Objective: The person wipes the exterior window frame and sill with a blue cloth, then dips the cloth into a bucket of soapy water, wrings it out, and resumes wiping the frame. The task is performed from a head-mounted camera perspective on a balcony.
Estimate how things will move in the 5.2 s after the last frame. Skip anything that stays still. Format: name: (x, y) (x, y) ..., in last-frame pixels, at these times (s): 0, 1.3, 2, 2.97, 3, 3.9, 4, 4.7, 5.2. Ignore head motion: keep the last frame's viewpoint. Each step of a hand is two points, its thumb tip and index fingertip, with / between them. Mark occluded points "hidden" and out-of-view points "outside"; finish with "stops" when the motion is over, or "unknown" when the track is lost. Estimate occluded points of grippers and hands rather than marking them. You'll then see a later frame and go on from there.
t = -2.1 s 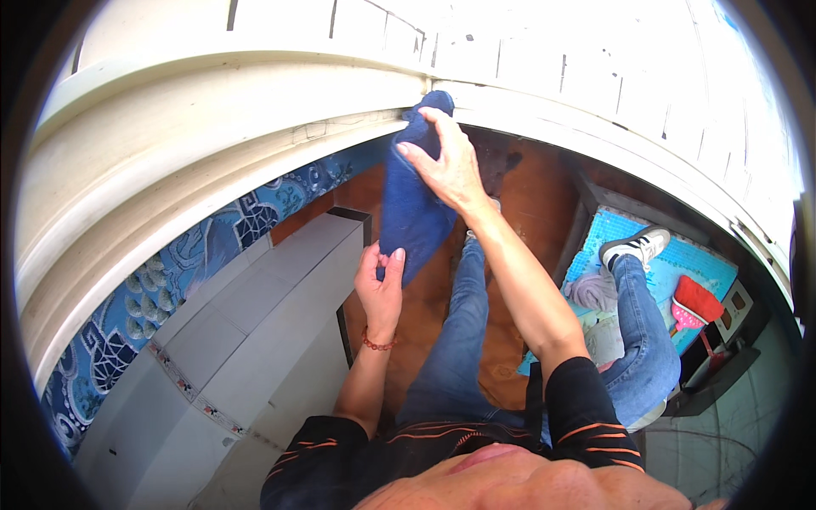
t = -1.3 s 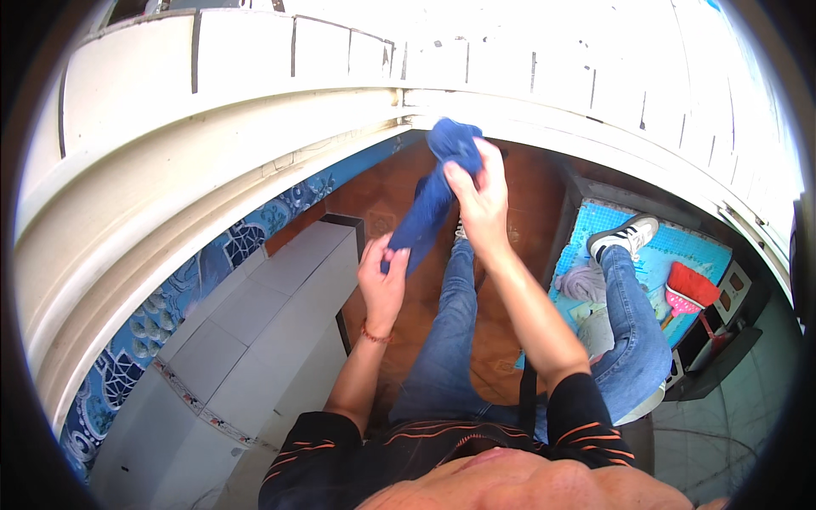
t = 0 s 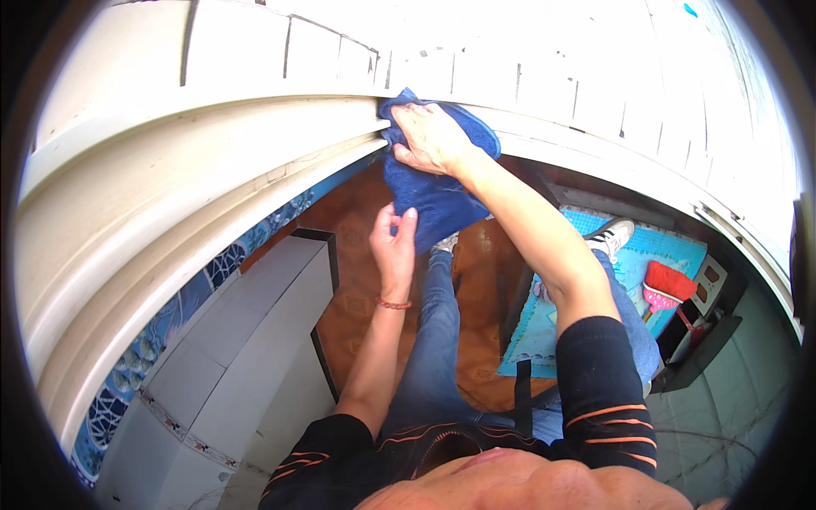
blue cloth: (436, 185) (504, 139) (563, 156) (504, 166) (510, 166) (500, 156) (482, 157) (647, 141) outside
left hand: (414, 210)/(408, 202) (455, 118)/(444, 111) (526, 169)/(531, 127) (473, 173)/(487, 160) (475, 173)/(489, 159) (420, 134)/(435, 115) (415, 126)/(415, 112) (612, 176)/(613, 126) (363, 6)/outside
right hand: (398, 146)/(397, 113) (554, 136)/(571, 141) (601, 152)/(621, 150) (533, 179)/(529, 159) (540, 180)/(540, 159) (540, 197)/(544, 177) (506, 197)/(512, 178) (656, 175)/(647, 141) (613, 167)/(600, 150)

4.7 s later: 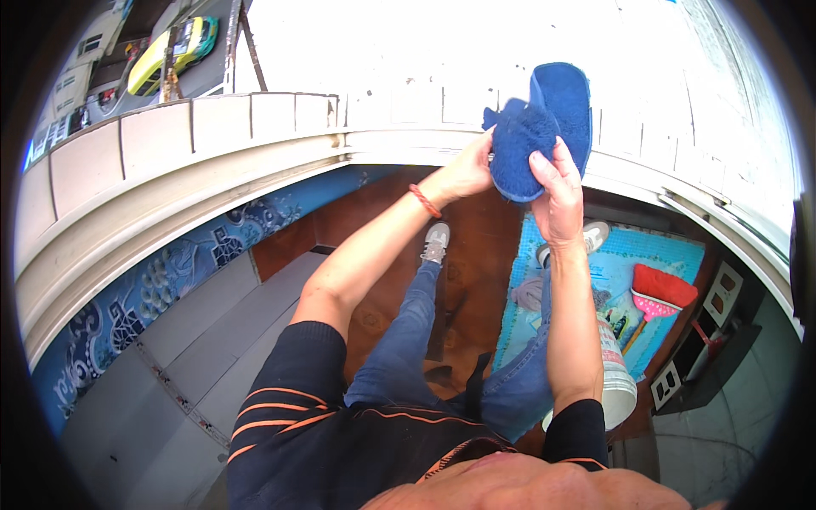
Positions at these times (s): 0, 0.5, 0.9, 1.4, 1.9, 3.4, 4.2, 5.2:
blue cloth: (542, 127) (290, 67) (334, 88) (590, 113) (371, 78) (632, 135) (460, 188) (492, 241)
left hand: (516, 169)/(520, 124) (308, 73)/(312, 58) (365, 102)/(352, 91) (619, 95)/(621, 87) (376, 110)/(357, 101) (602, 124)/(605, 129) (512, 189)/(500, 167) (508, 142)/(518, 137)
right hand: (538, 155)/(534, 127) (511, 160)/(505, 148) (519, 200)/(517, 183) (607, 174)/(603, 161) (574, 177)/(566, 167) (679, 201)/(676, 192) (464, 249)/(480, 209) (467, 275)/(470, 256)

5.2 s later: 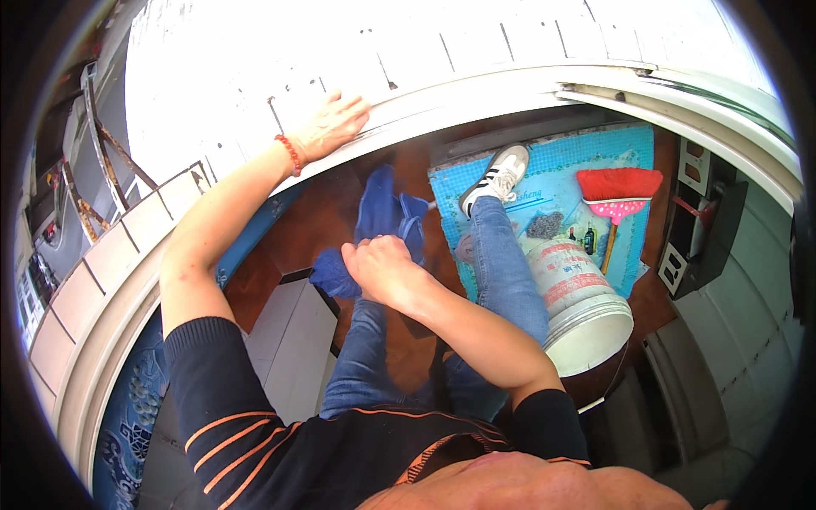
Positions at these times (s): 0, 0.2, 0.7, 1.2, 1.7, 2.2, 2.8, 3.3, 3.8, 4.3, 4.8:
blue cloth: (379, 229) (327, 208) (458, 3) (655, 43) (519, 35) (609, 46) (529, 65) (549, 7) (579, 70) (518, 44) (494, 39)
left hand: (353, 121)/(362, 110) (279, 54)/(248, 28) outside (637, 50)/(659, 57) (465, 54)/(498, 52) (652, 34)/(647, 7) (483, 68)/(481, 66) (533, 9)/(530, 7) (664, 58)/(653, 62) (631, 80)/(628, 76) (620, 86)/(619, 82)
right hand: (368, 274)/(361, 255) (352, 237)/(370, 199) (442, 99)/(465, 77) (429, 170)/(416, 162) (385, 178)/(388, 159) (386, 185)/(386, 163) (397, 166)/(399, 142) (473, 96)/(494, 82) (573, 89)/(542, 81) (520, 127)/(504, 111) (506, 113)/(498, 95)

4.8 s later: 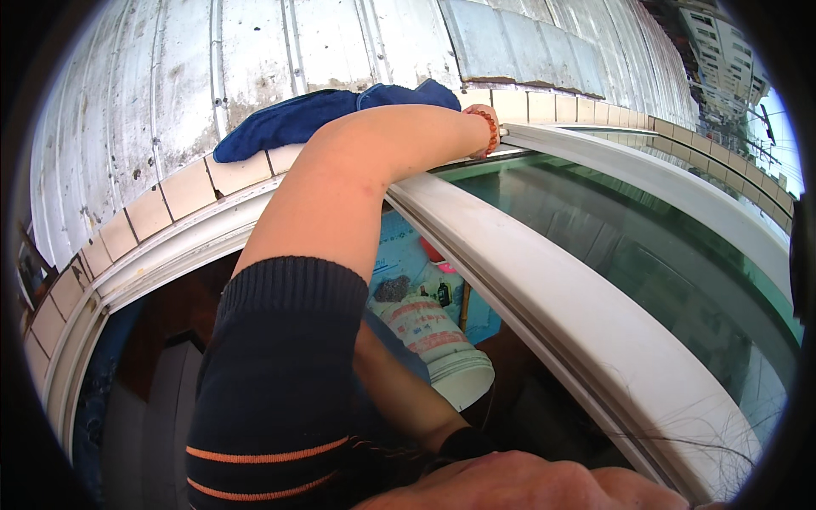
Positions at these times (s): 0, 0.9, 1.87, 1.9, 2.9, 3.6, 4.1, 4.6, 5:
blue cloth: (338, 108) (445, 108) (395, 108) (393, 108) (412, 101) (390, 95) (418, 106) (401, 104) (379, 113)
left hand: (469, 149)/(470, 143) (572, 163)/(580, 152) (442, 167)/(435, 165) (450, 165)/(444, 164) (482, 147)/(480, 141) (448, 137)/(445, 128) (531, 154)/(501, 140) (516, 156)/(479, 145) (394, 171)/(376, 168)
right hand: (294, 255)/(288, 232) (285, 286)/(293, 243) (213, 295)/(212, 283) (214, 296)/(212, 283) (236, 308)/(233, 287) (230, 285)/(229, 274) (238, 305)/(232, 280) (230, 299)/(226, 276) (212, 295)/(205, 279)

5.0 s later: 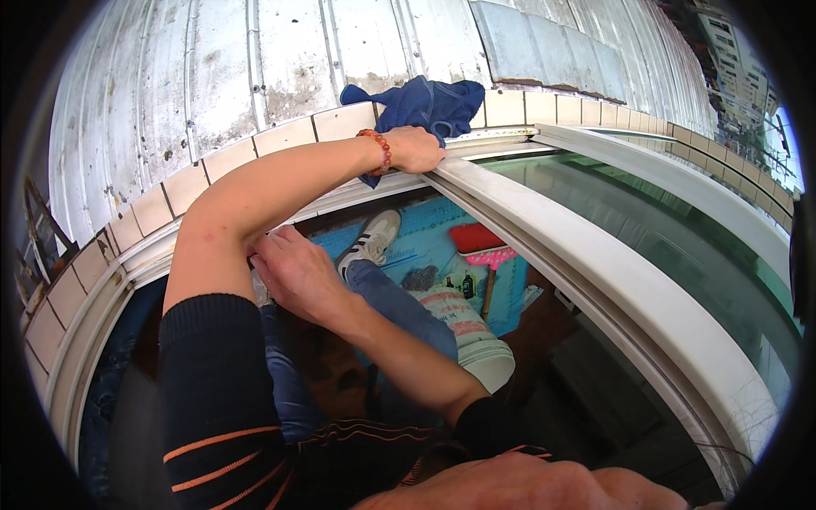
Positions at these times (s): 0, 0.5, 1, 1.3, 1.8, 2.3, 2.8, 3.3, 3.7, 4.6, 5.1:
blue cloth: (423, 107) (468, 94) (431, 102) (393, 107) (336, 150) (283, 156) (364, 150) (371, 176) (558, 250) (653, 203) (506, 109)
white-framed sliding glass window panel: (657, 242) (657, 242) (657, 242) (657, 242) (657, 242) (657, 242) (657, 242) (657, 242) (705, 195) (691, 233) (678, 233)
left hand: (436, 162)/(417, 158) (543, 137)/(536, 140) (477, 148)/(475, 145) (395, 156)/(397, 155) (398, 194)/(388, 181) (310, 205)/(308, 200) (409, 185)/(408, 170) (371, 158)/(390, 120) (566, 229)/(626, 189) (661, 220)/(684, 167) (565, 61)/(542, 93)
right hand: (260, 266)/(254, 250) (269, 281)/(264, 261) (282, 272)/(281, 251) (268, 276)/(264, 263) (256, 299)/(253, 290) (246, 323)/(249, 314) (235, 324)/(243, 319) (394, 239)/(428, 233) (477, 182)/(550, 177) (526, 172)/(565, 176) (298, 241)/(289, 214)

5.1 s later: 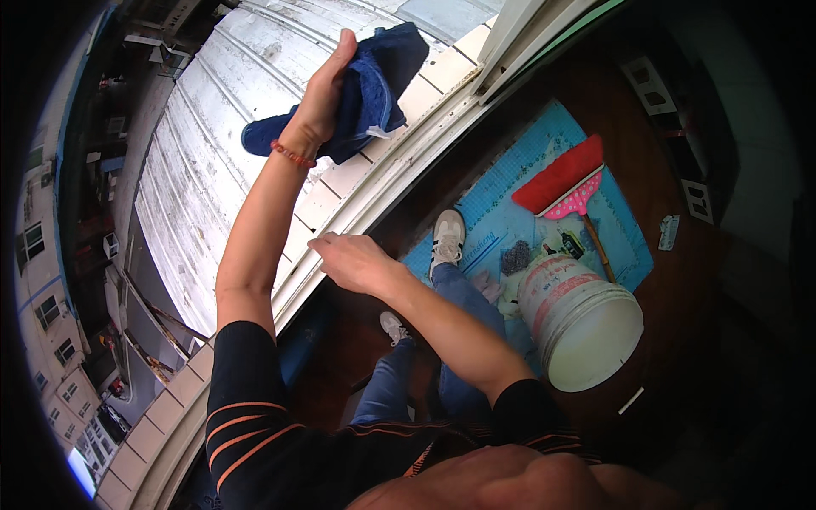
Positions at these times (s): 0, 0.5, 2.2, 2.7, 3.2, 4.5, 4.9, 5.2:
blue cloth: (363, 92) (417, 109) (368, 152) (418, 121) (405, 133) (396, 121) (421, 118) (412, 126)
left hand: (343, 36)/(385, 54) (484, 76)/(479, 74) (422, 155)/(411, 140) (489, 96)/(471, 92) (468, 127)/(459, 118) (435, 125)/(443, 117) (494, 128)/(496, 115) (472, 140)/(476, 127)
right hand: (331, 261)/(320, 247) (348, 272)/(346, 259) unknown

